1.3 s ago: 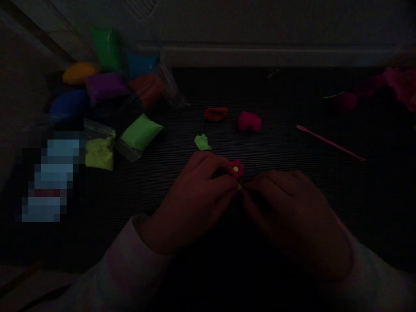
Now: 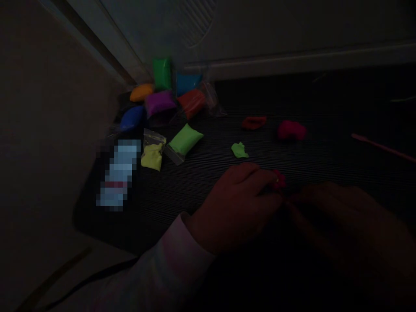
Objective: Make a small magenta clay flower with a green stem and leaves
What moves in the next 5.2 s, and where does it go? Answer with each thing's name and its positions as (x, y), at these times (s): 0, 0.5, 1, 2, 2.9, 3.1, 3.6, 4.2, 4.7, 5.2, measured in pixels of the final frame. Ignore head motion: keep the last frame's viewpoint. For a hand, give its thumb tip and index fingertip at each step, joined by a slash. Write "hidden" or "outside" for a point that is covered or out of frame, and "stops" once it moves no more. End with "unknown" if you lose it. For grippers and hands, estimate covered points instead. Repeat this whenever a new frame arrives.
small green clay leaf: hidden hidden (274, 197) (274, 196) (265, 196) stops
left hand: (271, 203)/(279, 200) (272, 201)/(278, 198) (265, 197)/(278, 195) (263, 194)/(281, 190) (272, 190)/(279, 159) (273, 190)/(282, 163) (275, 190)/(284, 166) (275, 191)/(290, 165) (276, 191)/(286, 170) (267, 188)/(274, 167)
right hand: (288, 209)/(285, 204) (291, 205)/(284, 203) (290, 204)/(282, 202) (289, 204)/(283, 203) (289, 193)/(281, 177) (289, 193)/(279, 179) (286, 193)/(279, 183) stops

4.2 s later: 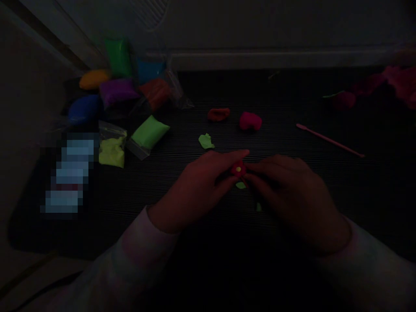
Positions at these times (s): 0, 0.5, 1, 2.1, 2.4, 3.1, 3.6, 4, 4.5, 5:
small green clay leaf: (259, 206) (259, 206) (259, 206) (259, 206) (259, 206) (259, 206) (253, 214) (247, 232) (250, 226) (247, 226)
left hand: (238, 178)/(249, 153) (238, 178)/(247, 157) (232, 176)/(238, 156) (225, 169)/(236, 148) (226, 171)/(238, 153) (223, 169)/(233, 152) (205, 183)/(213, 166) (195, 207)/(204, 194) (198, 209)/(207, 198) (200, 209)/(208, 198)
right hand: (248, 177)/(243, 170) (248, 178)/(243, 171) (250, 178)/(244, 171) (262, 171)/(255, 167) (267, 168)/(259, 162) (277, 230)/(265, 220) (253, 222)/(252, 216) (261, 251)/(252, 229) (255, 257)/(244, 228) (251, 233)/(245, 222)

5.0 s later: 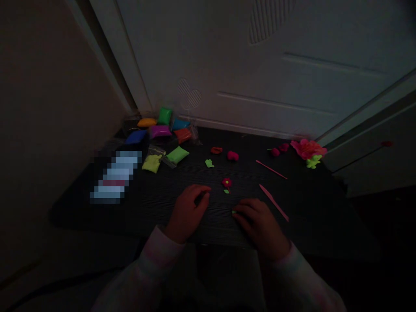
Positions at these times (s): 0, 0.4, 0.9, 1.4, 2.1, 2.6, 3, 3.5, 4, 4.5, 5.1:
small green clay leaf: (233, 212) (235, 212) (234, 211) (234, 212) (234, 212) (235, 214) (235, 214) (235, 212) (235, 214) (233, 215) (239, 190)
left hand: (208, 195)/(212, 191) (209, 195)/(212, 191) (208, 195)/(212, 192) (209, 196)/(212, 192) (209, 196)/(213, 192) (209, 197)/(213, 193) (209, 196)/(213, 192) (209, 196)/(213, 192) (210, 197)/(212, 193) (212, 197)/(215, 192) (224, 202)/(227, 196)
right hand: (236, 216)/(232, 211) (242, 227)/(235, 211) (240, 230)/(233, 213) (245, 228)/(238, 214) (243, 227)/(234, 214) (244, 227)/(236, 215) (246, 228)/(238, 215) (244, 229)/(235, 216) (245, 229)/(236, 218) (234, 220)/(235, 213) (242, 193)/(236, 191)

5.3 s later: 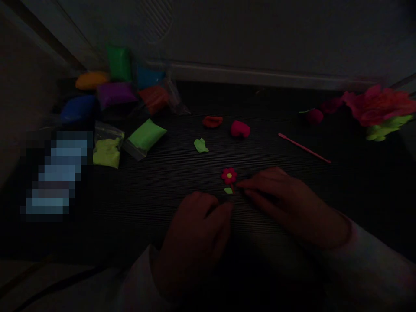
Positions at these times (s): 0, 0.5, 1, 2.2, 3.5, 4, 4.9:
small green clay leaf: (237, 186) (241, 189) (238, 192) (246, 185) (238, 193) (236, 195) (241, 212)
left hand: (226, 217)/(234, 208) (230, 202)/(237, 194) (234, 203)/(238, 200) (232, 178)/(232, 152) (234, 175)/(242, 166) (233, 174)/(241, 167) (233, 233)/(240, 229)
right hand: (251, 194)/(237, 187) (248, 193)/(240, 187) (249, 194)/(239, 183) (255, 189)/(245, 181) (248, 198)/(243, 188) (244, 196)/(236, 191) (249, 211)/(242, 211)

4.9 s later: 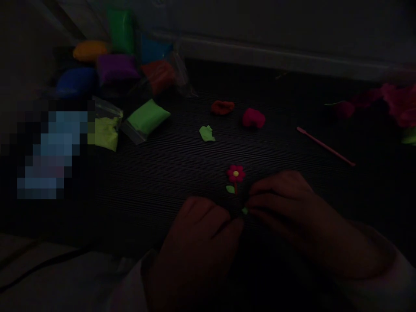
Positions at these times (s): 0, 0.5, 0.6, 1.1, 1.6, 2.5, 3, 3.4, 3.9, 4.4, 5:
small green clay leaf: (245, 211) (244, 210) (245, 211) (247, 211) (245, 211) (246, 210) (245, 213) (245, 215) (244, 217) (240, 220) (239, 221)
left hand: (235, 232)/(242, 229) (233, 226)/(237, 222) (231, 225)/(237, 222) (234, 227)/(243, 216) (235, 228)/(237, 226) (236, 227)/(236, 225) (236, 229)/(238, 226) stops
right hand: (255, 211)/(247, 210) (252, 216)/(247, 210) (254, 219)/(248, 211) (261, 229)/(253, 216) (259, 241)/(248, 213) (247, 247)/(241, 215) (249, 250)/(242, 219) (254, 254)/(247, 227) (252, 217)/(244, 216) (248, 225)/(240, 219) (248, 224)/(241, 219)

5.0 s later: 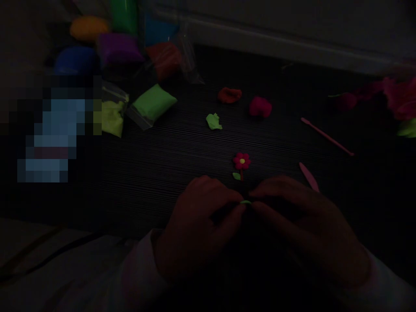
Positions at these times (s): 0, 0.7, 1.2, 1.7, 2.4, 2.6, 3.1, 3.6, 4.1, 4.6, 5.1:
small green clay leaf: (246, 203) (247, 205) (252, 194) (251, 176) (248, 177) (247, 177) (249, 187) (244, 200) stops
left hand: (244, 206)/(246, 205) (244, 209)/(246, 209) (242, 205)/(245, 193) (239, 204)/(245, 200) (240, 205)/(245, 203) (238, 206)/(245, 202) (239, 200)/(242, 195) (240, 205)/(241, 202) (240, 206)/(241, 202) (239, 205)/(239, 205) (241, 205)/(237, 203)
right hand: (255, 206)/(248, 201) (255, 209)/(248, 209) (259, 197)/(255, 195) (262, 182)/(255, 174) (259, 181)/(252, 176) (261, 181)/(252, 174) (261, 190)/(252, 187) (254, 202)/(246, 197) (255, 199)/(248, 199) stops

